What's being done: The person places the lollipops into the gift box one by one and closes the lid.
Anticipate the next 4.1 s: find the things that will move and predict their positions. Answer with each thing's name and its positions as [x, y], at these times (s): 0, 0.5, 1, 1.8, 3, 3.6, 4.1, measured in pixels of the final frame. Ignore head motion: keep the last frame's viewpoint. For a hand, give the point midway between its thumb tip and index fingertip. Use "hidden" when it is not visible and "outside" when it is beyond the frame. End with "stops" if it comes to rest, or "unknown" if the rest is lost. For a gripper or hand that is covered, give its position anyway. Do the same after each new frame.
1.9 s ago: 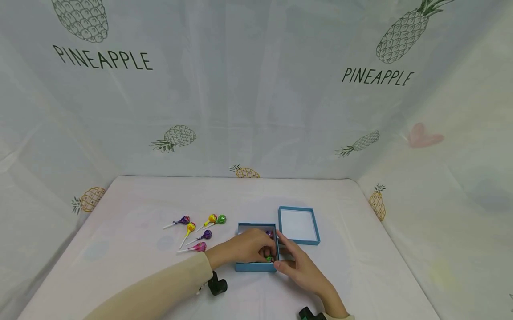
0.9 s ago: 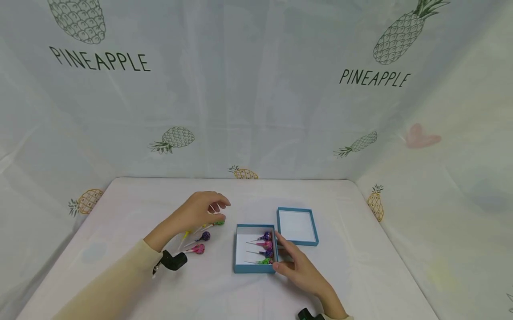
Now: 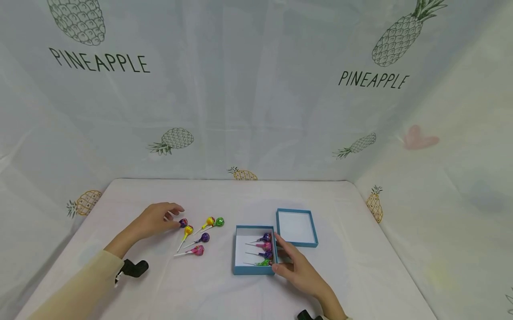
purple and pink lollipop: [183, 222] [183, 222] [183, 222] [183, 215] [228, 213] [255, 223] [262, 231]
left hand: [180, 221] [181, 225] [183, 227] [182, 220] [230, 219] [257, 229] [265, 236]

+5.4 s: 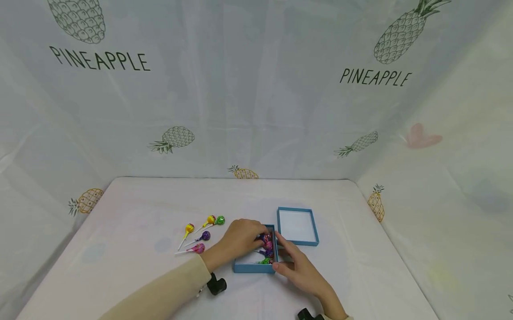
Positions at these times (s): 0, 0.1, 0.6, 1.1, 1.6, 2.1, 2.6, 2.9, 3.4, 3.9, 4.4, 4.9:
yellow lollipop: [211, 220] [211, 220] [211, 220] [211, 220] [211, 220] [211, 220] [211, 220] [211, 220] [212, 218] [213, 213] [224, 208] [244, 215]
left hand: [268, 242] [267, 242] [266, 242] [264, 240] [236, 211] [216, 208] [213, 215] [212, 219] [212, 222] [213, 217] [225, 213] [245, 220]

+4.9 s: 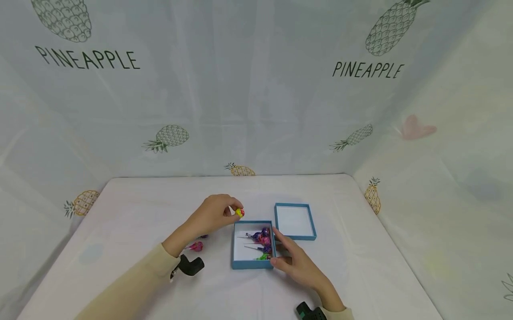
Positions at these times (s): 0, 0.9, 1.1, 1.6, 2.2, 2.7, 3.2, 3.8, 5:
yellow lollipop: [240, 212] [259, 232] [260, 235] [261, 242] [260, 244] [258, 247] stops
left hand: [241, 217] [262, 235] [263, 240] [264, 247] [263, 249] [262, 248] [245, 216] [220, 213] [221, 214]

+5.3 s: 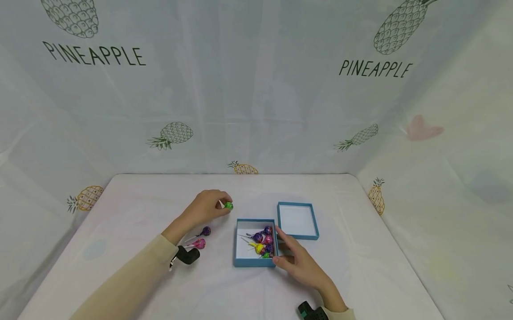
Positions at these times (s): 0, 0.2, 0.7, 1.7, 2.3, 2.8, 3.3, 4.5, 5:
green lollipop: [228, 205] [232, 205] [242, 209] [262, 232] [263, 243] [262, 251] stops
left hand: [230, 210] [234, 210] [245, 214] [265, 237] [266, 250] [264, 257] [262, 258] [212, 211] [191, 219]

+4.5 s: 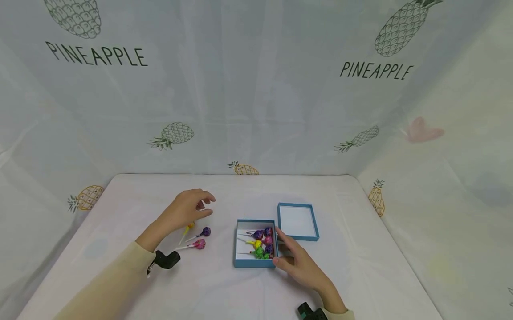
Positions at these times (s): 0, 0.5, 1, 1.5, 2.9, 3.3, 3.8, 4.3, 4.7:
yellow lollipop: [190, 226] [190, 226] [190, 222] [194, 217] [261, 221] [258, 230] [257, 235] stops
left hand: [212, 211] [191, 219] [191, 229] [194, 222] [262, 227] [261, 235] stops

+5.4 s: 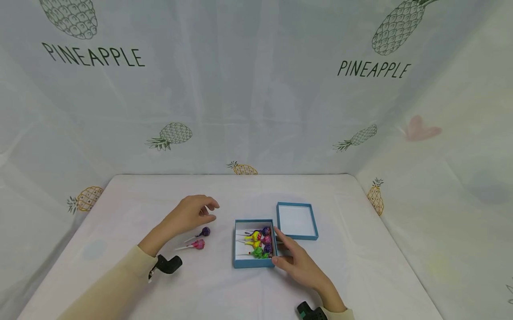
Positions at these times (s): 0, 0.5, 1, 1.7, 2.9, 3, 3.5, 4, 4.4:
dark purple lollipop: [205, 231] [205, 231] [206, 232] [205, 230] [227, 221] [232, 221] [254, 228] [261, 235] [260, 238]
left hand: [216, 217] [205, 228] [206, 235] [205, 235] [228, 227] [234, 228] [257, 233] [263, 241] [261, 244]

